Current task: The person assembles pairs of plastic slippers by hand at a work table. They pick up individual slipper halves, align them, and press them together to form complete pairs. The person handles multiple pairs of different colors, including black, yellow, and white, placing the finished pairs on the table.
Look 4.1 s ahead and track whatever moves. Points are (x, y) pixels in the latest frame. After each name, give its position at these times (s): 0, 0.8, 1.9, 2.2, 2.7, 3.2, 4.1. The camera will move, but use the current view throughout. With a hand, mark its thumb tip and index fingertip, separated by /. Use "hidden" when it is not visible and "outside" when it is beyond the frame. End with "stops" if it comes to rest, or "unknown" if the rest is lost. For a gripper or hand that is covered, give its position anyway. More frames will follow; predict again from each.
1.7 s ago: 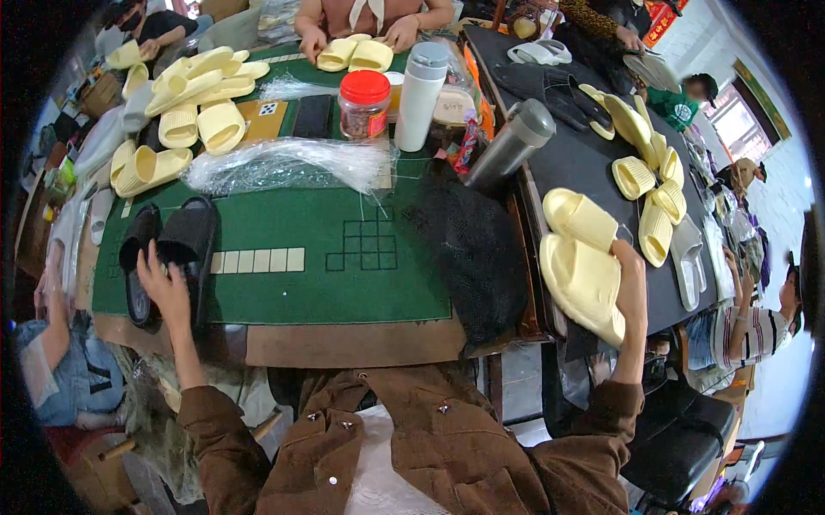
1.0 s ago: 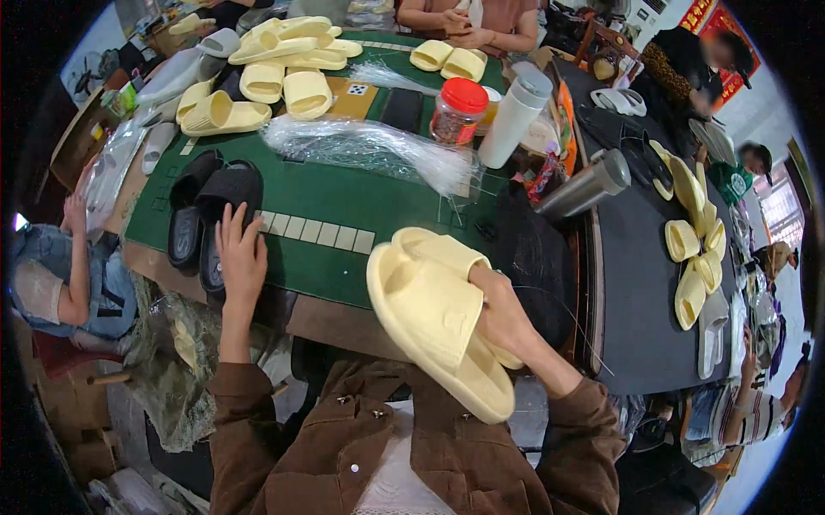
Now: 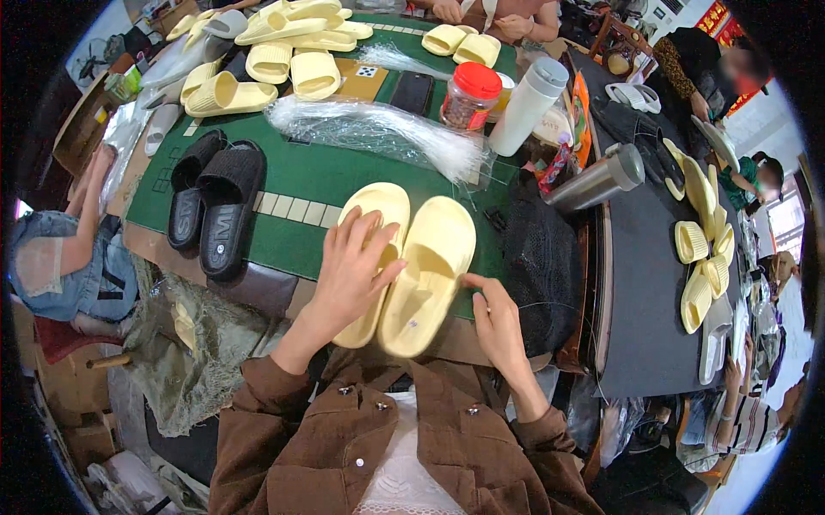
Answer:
yellow slipper: (370, 257) (381, 264) (405, 259) (405, 262) (399, 264) (397, 261) (383, 274)
yellow slipper: (427, 276) (450, 292) (449, 296) (452, 295) (453, 295) (452, 294) (451, 281)
yellow slipper: (696, 300) (696, 300) (694, 297) (692, 300) (660, 323) (633, 346) (653, 316)
yellow slipper: (690, 241) (690, 241) (690, 241) (690, 241) (690, 241) (690, 241) (671, 258)
left hand: (396, 265)/(391, 224) (422, 281)/(439, 245) (417, 278)/(431, 243) (418, 279)/(433, 244) (419, 279)/(432, 245) (420, 286)/(434, 248) (421, 298)/(431, 261)
right hand: (473, 295)/(470, 271) (471, 305)/(456, 286) (694, 317)/(699, 303) (693, 309)/(711, 286) (651, 328)/(678, 322) (666, 350)/(679, 314) (667, 297)/(686, 272)

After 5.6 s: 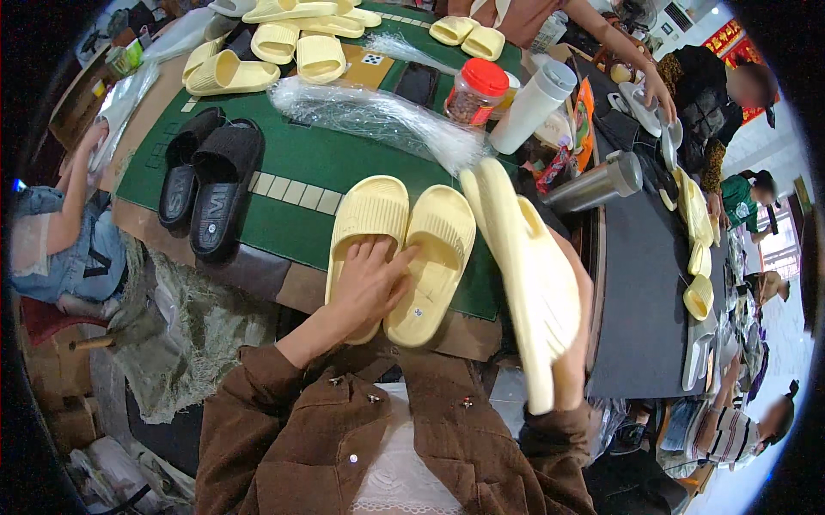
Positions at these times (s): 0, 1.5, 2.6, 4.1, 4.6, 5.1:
yellow slipper: (365, 255) (205, 177) stops
yellow slipper: (431, 264) (255, 175) stops
yellow slipper: (535, 283) (348, 232) (379, 259) stops
yellow slipper: (482, 212) (400, 249) (430, 276) (441, 271) stops
thin clear plastic tie: hidden (438, 236) (449, 246) (392, 287) (393, 292) (385, 299)
left hand: (402, 283)/(412, 247) (347, 214)/(336, 174) (410, 265)/(402, 220) (355, 293)/(358, 248) (399, 316)/(389, 310) (372, 289)/(361, 289)
right hand: (520, 269)/(533, 226) (450, 218)/(440, 197) (492, 229)/(455, 228) (425, 298)/(416, 302) (394, 326)/(395, 313) (418, 331)/(402, 316)

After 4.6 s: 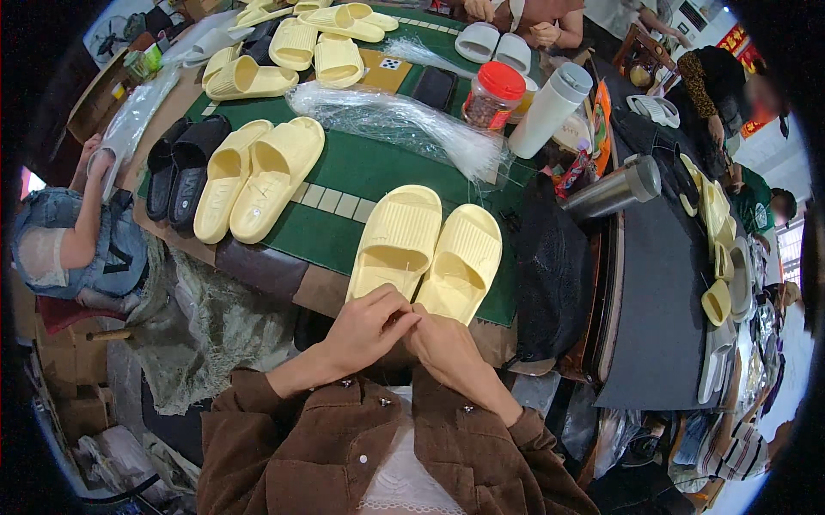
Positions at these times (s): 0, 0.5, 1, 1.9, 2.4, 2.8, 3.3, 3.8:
thin clear plastic tie: (410, 296) (401, 303) (386, 293) (439, 289) hidden hidden hidden (469, 209)
left hand: (415, 320)/(405, 313) (389, 292)/(378, 291) (370, 283)/(374, 285) (408, 271)/(404, 249) (436, 289)/(417, 252) (437, 282)/(416, 264) (437, 268)/(423, 259) (439, 263)/(423, 259)
right hand: (409, 330)/(411, 316) (432, 335)/(417, 320) (447, 335)/(427, 321) (467, 301)/(456, 294) (439, 260)/(442, 264) (436, 258)/(442, 267) (430, 286)/(447, 260) (489, 212)/(494, 205)

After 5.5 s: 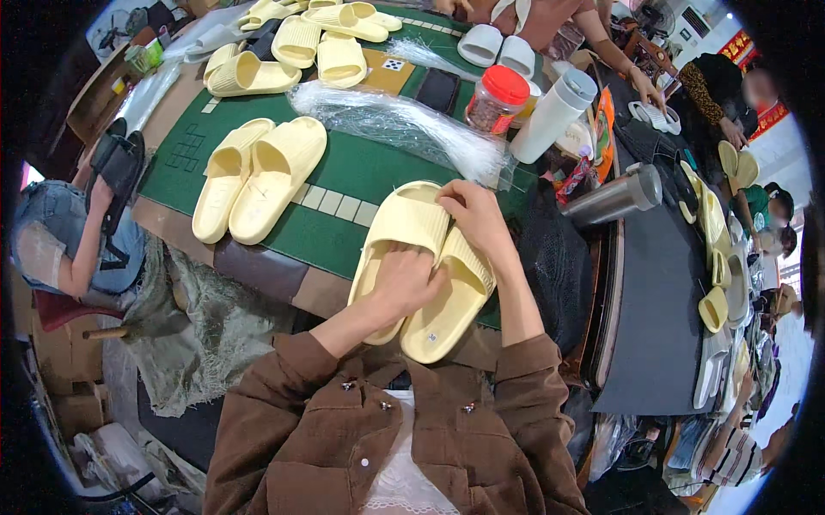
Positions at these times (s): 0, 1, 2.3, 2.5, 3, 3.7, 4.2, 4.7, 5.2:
thin clear plastic tie: (436, 198) (444, 194) (448, 192) (444, 193) (452, 193) (469, 191) (446, 204) hidden hidden
left hand: (443, 271)/(422, 261) (438, 196)/(438, 189) (436, 198)/(434, 194) (436, 197)/(435, 194) (438, 199)/(436, 195) (438, 202)/(437, 197) (433, 201)/(435, 195) (430, 199)/(431, 196) (429, 202)/(440, 189)
right hand: (444, 199)/(444, 197) (452, 195)/(452, 190) (460, 192)/(459, 187) (458, 193)/(457, 188) (463, 190)/(471, 178) (531, 195)/(526, 190) (710, 340)/(712, 324) (707, 342)/(722, 335) (695, 336)/(700, 319)

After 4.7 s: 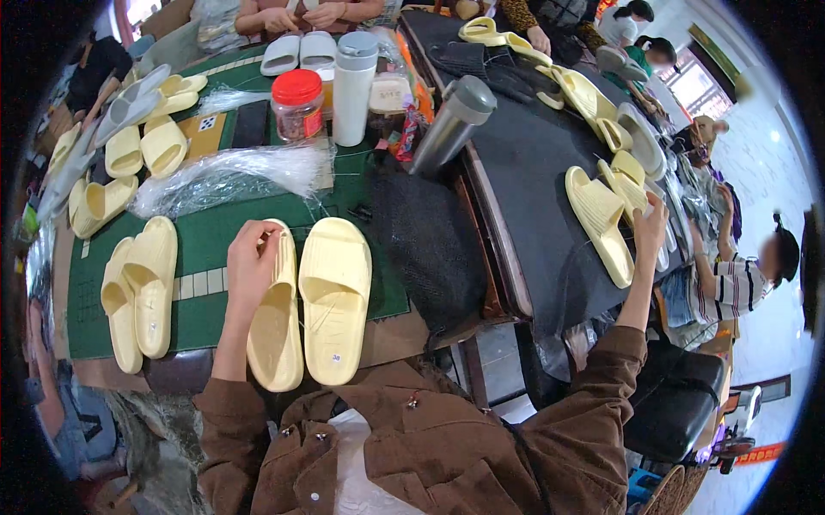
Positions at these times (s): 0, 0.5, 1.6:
yellow slipper: (275, 309) (277, 305) (156, 292)
yellow slipper: (334, 300) (334, 300) (206, 277)
yellow slipper: (599, 223) (598, 218) (551, 281)
yellow slipper: (627, 196) (618, 195) (572, 239)
left hand: (276, 233)/(276, 229) (270, 238)/(273, 220) (186, 307)/(181, 276)
right hand: (636, 208)/(649, 194) (620, 209)/(617, 191) (594, 245)/(593, 222)

